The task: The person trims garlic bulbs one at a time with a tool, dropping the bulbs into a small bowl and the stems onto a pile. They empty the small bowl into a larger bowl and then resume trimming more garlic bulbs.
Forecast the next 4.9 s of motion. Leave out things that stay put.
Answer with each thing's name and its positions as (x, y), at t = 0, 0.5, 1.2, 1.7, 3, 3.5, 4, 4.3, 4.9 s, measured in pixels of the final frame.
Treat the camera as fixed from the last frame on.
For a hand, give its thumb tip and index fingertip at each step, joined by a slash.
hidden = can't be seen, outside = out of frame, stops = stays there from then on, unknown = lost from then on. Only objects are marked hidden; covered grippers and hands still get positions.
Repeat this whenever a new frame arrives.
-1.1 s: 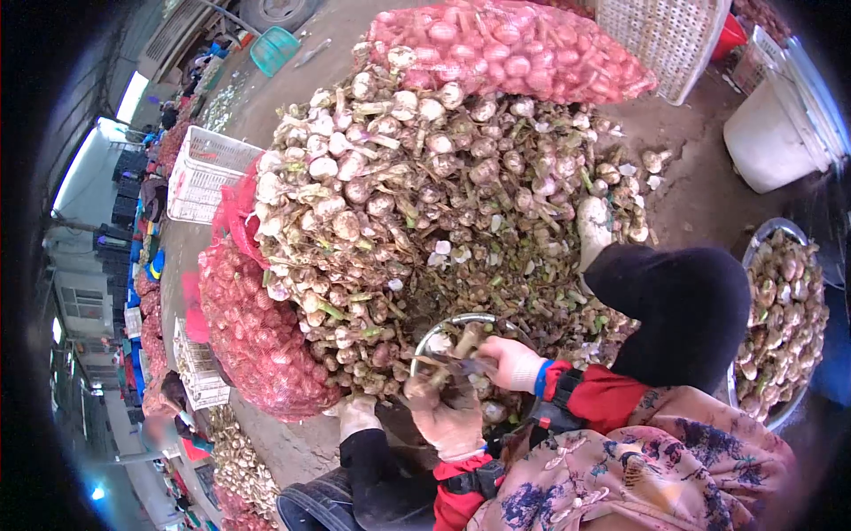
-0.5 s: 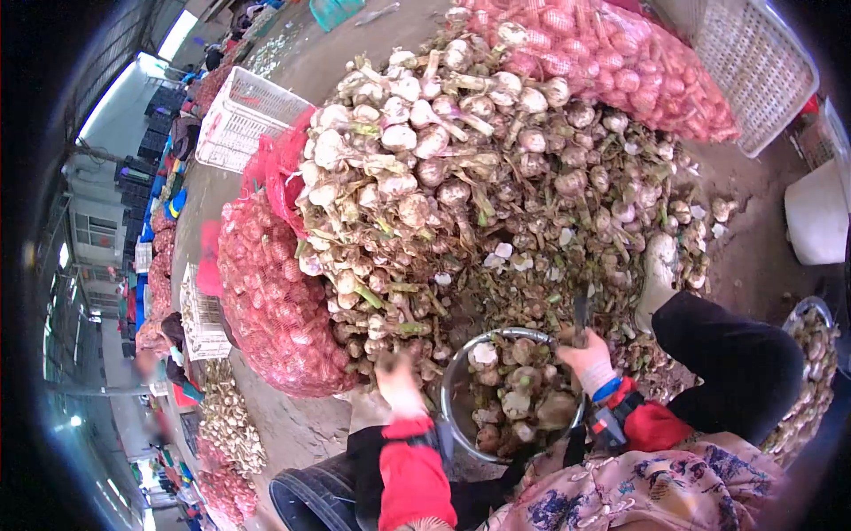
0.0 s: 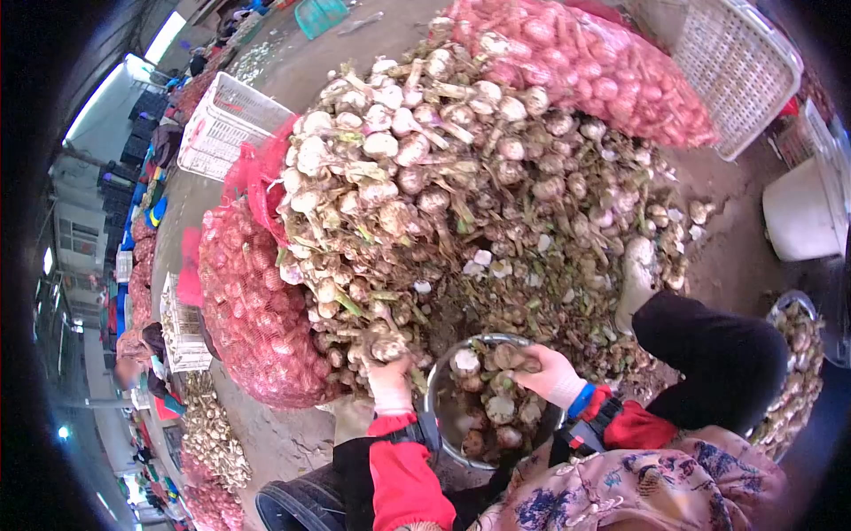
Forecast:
small steel bowl: (492, 401) (492, 401) (492, 401) (503, 404) hidden hidden hidden (742, 445) (821, 368)
garlic trimming knife: (516, 360) (500, 436) (527, 412) (761, 297) hidden hidden hidden hidden hidden
garlic bulb: (386, 346) (494, 426) (472, 439) hidden hidden hidden hidden hidden hidden
left hand: (409, 354)/(370, 333) (506, 437)/(486, 407) (490, 445)/(469, 425) (505, 449)/(477, 417) unknown
right hand: (512, 376)/(516, 359) (534, 425)/(524, 411) (533, 429)/(525, 413) (716, 334)/(711, 326) unknown

